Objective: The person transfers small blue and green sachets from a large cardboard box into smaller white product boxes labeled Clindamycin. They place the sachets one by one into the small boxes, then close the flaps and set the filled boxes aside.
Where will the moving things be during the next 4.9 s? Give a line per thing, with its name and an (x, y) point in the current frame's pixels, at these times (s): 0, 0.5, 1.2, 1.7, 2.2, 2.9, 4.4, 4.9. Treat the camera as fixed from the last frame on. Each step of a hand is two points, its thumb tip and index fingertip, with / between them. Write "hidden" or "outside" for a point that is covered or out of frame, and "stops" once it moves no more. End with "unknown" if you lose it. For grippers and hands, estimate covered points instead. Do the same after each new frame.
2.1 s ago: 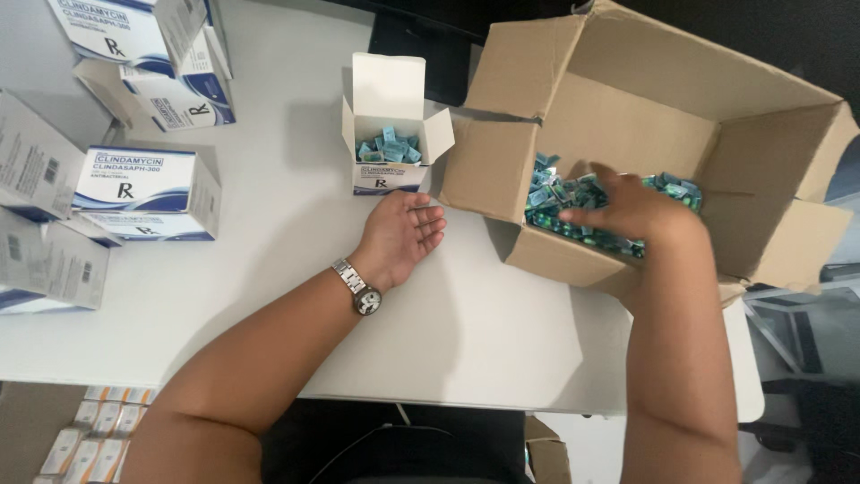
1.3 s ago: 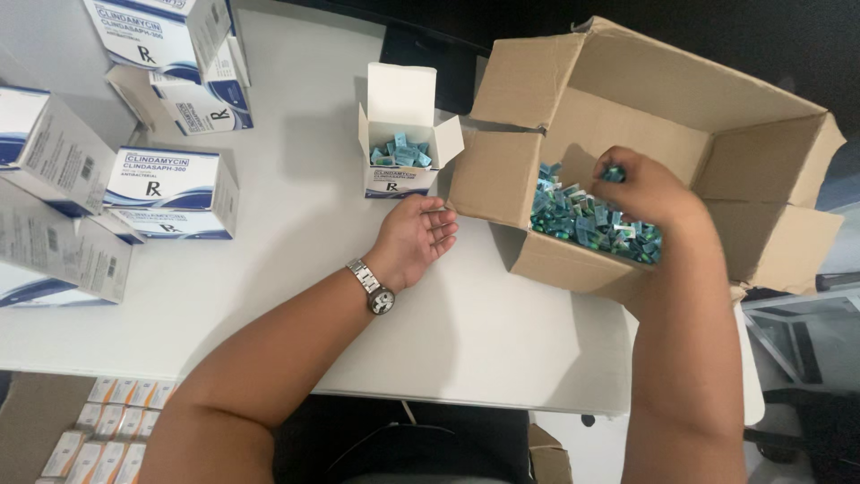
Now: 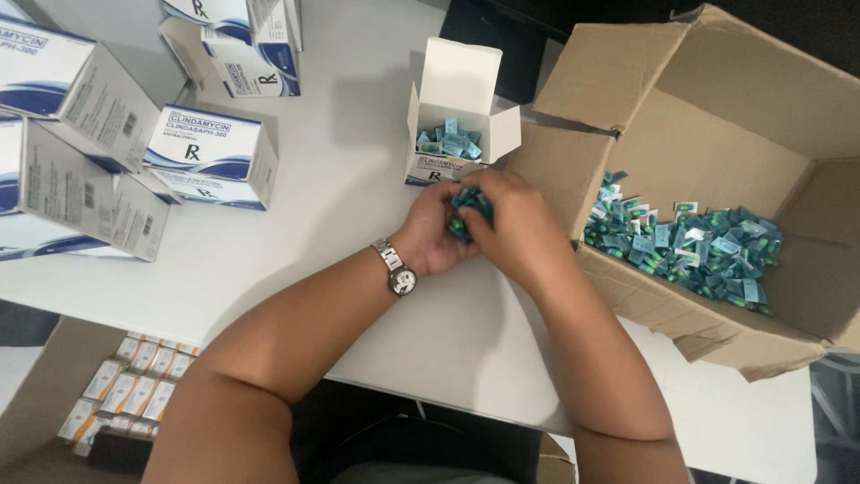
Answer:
handful of blue-green sachets: (468, 212) (464, 221) (418, 217) (427, 219) (419, 215) (421, 216) (422, 219) (424, 226)
small blue sachet: hidden (491, 224) (478, 205) (478, 205) (478, 208) hidden hidden hidden
left hand: (461, 186)/(484, 192) (466, 184)/(479, 196) (433, 181)/(440, 203) (445, 189)/(449, 205) (438, 181)/(440, 200) (437, 182)/(442, 200) (437, 184)/(443, 207) (444, 192)/(454, 216)
right hand: (463, 210)/(464, 179) (484, 184)/(482, 178) (485, 176)/(481, 178) (482, 146)/(494, 108) (492, 209)/(496, 192) (480, 169)/(498, 143) (455, 208)/(465, 198) (463, 176)/(472, 163)

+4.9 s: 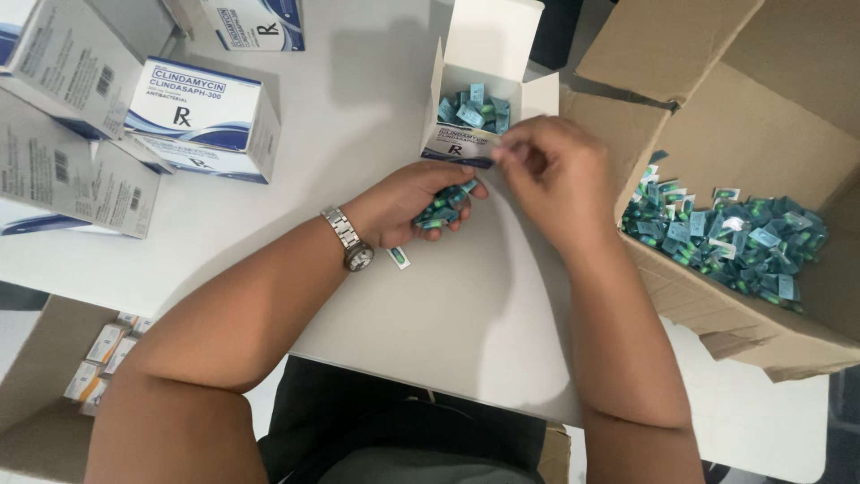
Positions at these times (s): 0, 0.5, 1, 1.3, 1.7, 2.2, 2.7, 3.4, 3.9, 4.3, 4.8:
left hand: (469, 169)/(478, 196) (459, 149)/(469, 190) (452, 173)/(479, 199) (449, 167)/(473, 194) (453, 158)/(478, 199) (450, 148)/(470, 180) (444, 141)/(472, 185) (446, 160)/(474, 187) (457, 170)/(482, 194) stops
right hand: (494, 152)/(506, 138) (474, 192)/(476, 174) (512, 138)/(534, 113) (473, 195)/(472, 172) (501, 148)/(508, 141) (454, 186)/(447, 155) (451, 182)/(452, 164) (466, 196)/(464, 176) (521, 126)/(523, 106) (503, 144)/(515, 136) (491, 161)/(498, 148)

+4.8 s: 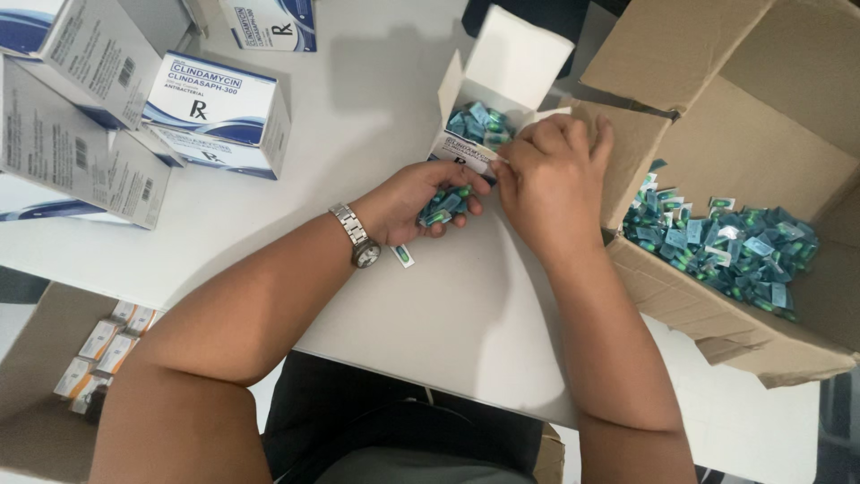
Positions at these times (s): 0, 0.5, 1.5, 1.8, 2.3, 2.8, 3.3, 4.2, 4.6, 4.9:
right hand: (496, 163)/(503, 150) (433, 296)/(430, 262) (490, 188)/(493, 149) (464, 217)/(467, 202) (538, 136)/(544, 110) (477, 211)/(484, 195) (496, 169)/(509, 145) (524, 142)/(526, 127) (470, 206)/(459, 193) (475, 205)/(471, 196)

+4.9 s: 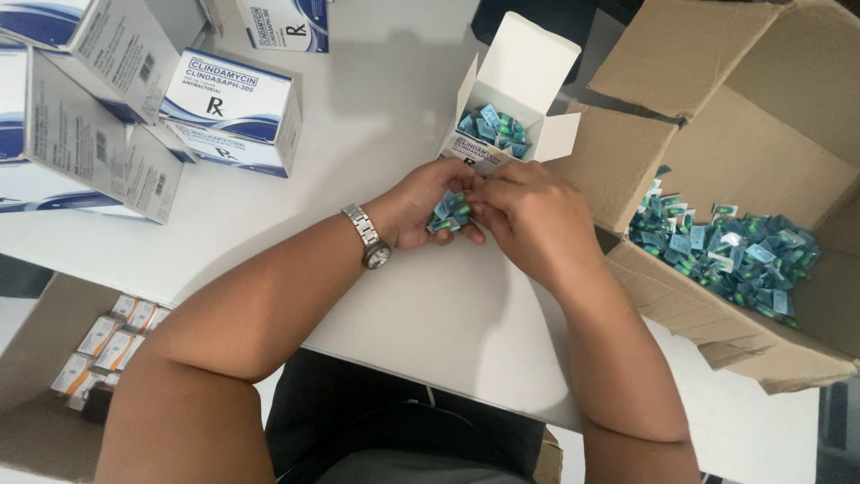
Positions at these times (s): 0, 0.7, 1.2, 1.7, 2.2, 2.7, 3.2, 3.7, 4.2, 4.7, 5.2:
left hand: (468, 171)/(481, 195) (467, 158)/(494, 195) (467, 148)/(496, 196) (453, 146)/(483, 185) (451, 158)/(478, 185) (467, 192)/(485, 188) (467, 181)/(491, 190) (466, 200)/(488, 191) (466, 178)/(489, 189) (461, 158)/(492, 191) (462, 150)/(499, 188)
right hand: (482, 208)/(477, 200) (493, 186)/(492, 157) (492, 193)/(488, 173) (468, 192)/(477, 167) (461, 205)/(462, 196) (525, 151)/(529, 129) (489, 214)/(492, 196) (516, 168)/(520, 143) (480, 238)/(482, 218) (503, 183)/(510, 148) (460, 225)/(458, 193)

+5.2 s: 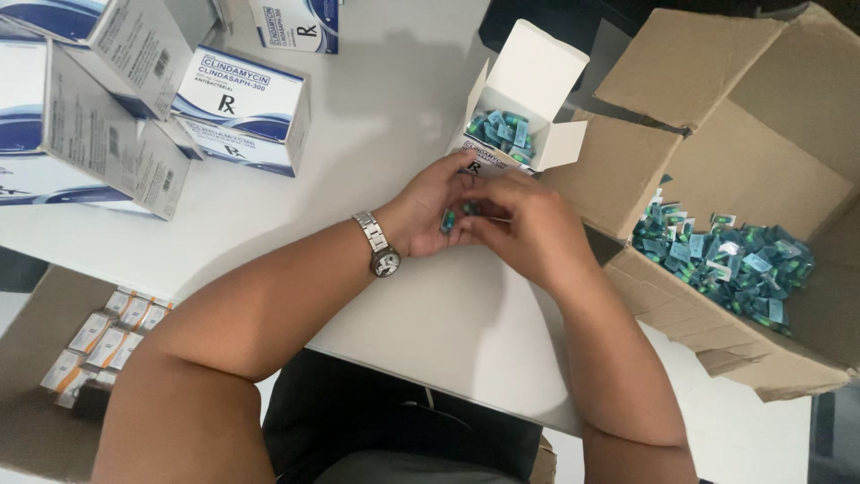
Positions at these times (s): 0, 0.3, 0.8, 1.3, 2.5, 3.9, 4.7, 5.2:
handful of blue-green sachets: (453, 216) (456, 220) hidden hidden (569, 85) hidden hidden hidden
left hand: (468, 150)/(504, 189) (486, 198)/(500, 194) (501, 194)/(500, 203) (521, 202)/(514, 207) (584, 96)/(595, 71) (677, 251)/(693, 192) (727, 190)/(717, 189) (763, 143)/(749, 159)
right hand: (467, 226)/(465, 194) (518, 157)/(542, 109) (487, 186)/(481, 168) (519, 198)/(500, 170) (507, 248)/(509, 215) (516, 239)/(520, 209) (512, 239)/(511, 214) (516, 236)/(512, 209)

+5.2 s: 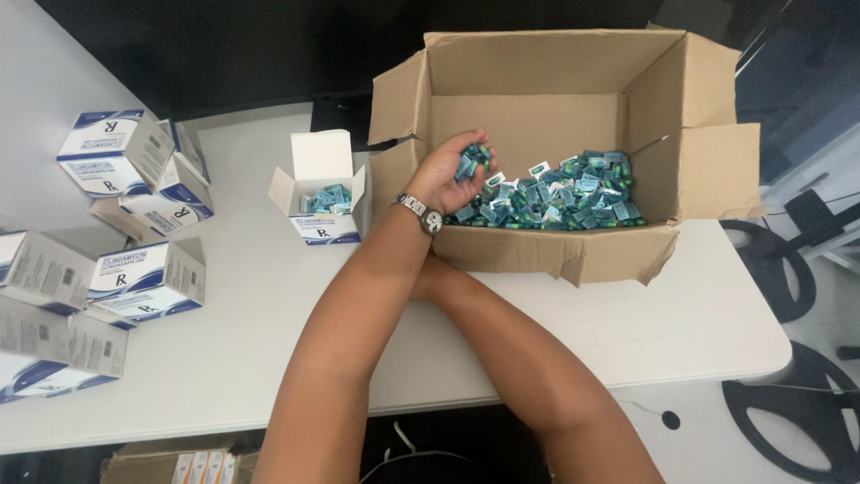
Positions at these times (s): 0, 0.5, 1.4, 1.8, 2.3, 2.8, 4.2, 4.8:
open white Clindamycin box: (325, 204) (325, 204) (325, 204) (325, 204) (325, 204) (325, 204) (309, 214) (303, 216)
handful of blue-green sachets: (472, 161) (393, 194) (380, 267) stops
left hand: (482, 128)/(485, 140) (395, 163)/(400, 175) (370, 247)/(372, 233) (349, 251)/(358, 221) (290, 213)/(288, 195) (323, 222)/(322, 209) (311, 223)/(292, 212) (343, 253)/(343, 248)
right hand: (370, 279)/(362, 262) (367, 252)/(358, 247) (384, 237)/(360, 242) (383, 235)/(368, 240) (378, 235)/(363, 245) stops

